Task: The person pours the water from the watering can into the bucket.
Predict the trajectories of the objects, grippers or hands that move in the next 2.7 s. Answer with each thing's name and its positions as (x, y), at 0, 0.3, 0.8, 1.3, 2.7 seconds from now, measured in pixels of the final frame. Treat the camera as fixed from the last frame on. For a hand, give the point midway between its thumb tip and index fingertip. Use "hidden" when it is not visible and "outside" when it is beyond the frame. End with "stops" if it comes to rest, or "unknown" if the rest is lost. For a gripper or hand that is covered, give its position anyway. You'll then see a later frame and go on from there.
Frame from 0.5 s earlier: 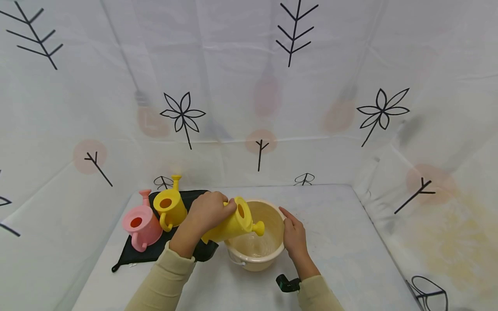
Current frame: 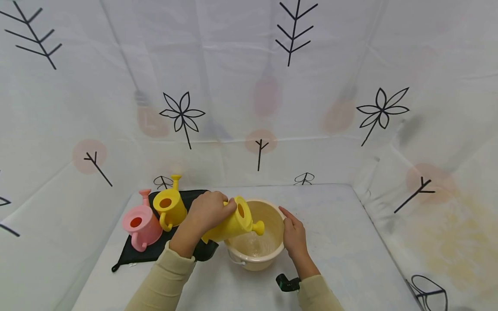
yellow watering can: (232, 219) (232, 219) (232, 219) (228, 219) (204, 230)
left hand: (239, 210) (239, 210) (240, 210) (232, 211) (192, 227)

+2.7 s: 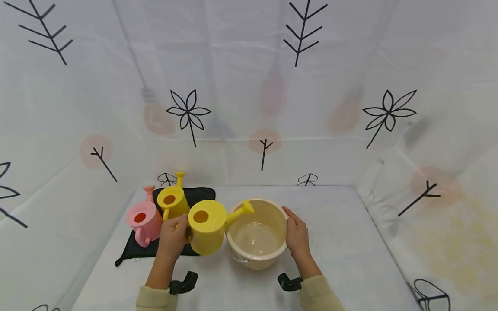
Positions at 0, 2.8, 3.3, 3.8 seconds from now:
yellow watering can: (208, 227) (196, 211) (195, 216) (195, 217)
left hand: (196, 224) (201, 223) (198, 228) (181, 223)

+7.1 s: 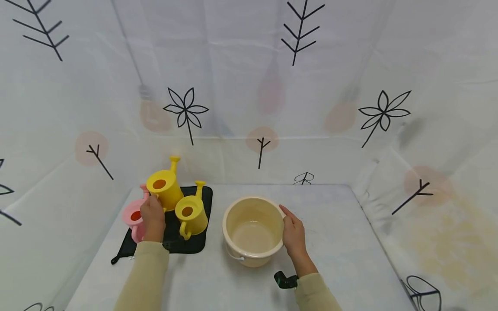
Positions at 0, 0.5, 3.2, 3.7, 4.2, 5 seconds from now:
yellow watering can: (165, 190) (162, 184) (200, 213) (204, 216) (206, 216) (210, 213)
left hand: (166, 202) (158, 193) (187, 208) (193, 210) (198, 208) (207, 205)

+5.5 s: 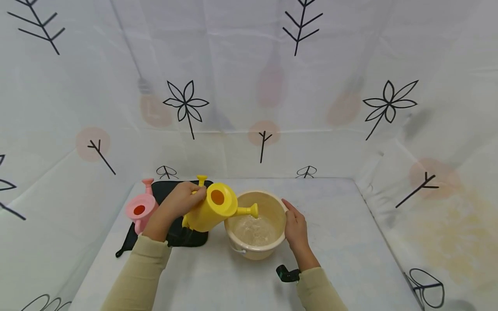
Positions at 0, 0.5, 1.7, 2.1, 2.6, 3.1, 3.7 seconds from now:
left hand: (211, 199) (214, 198) (217, 196) stops

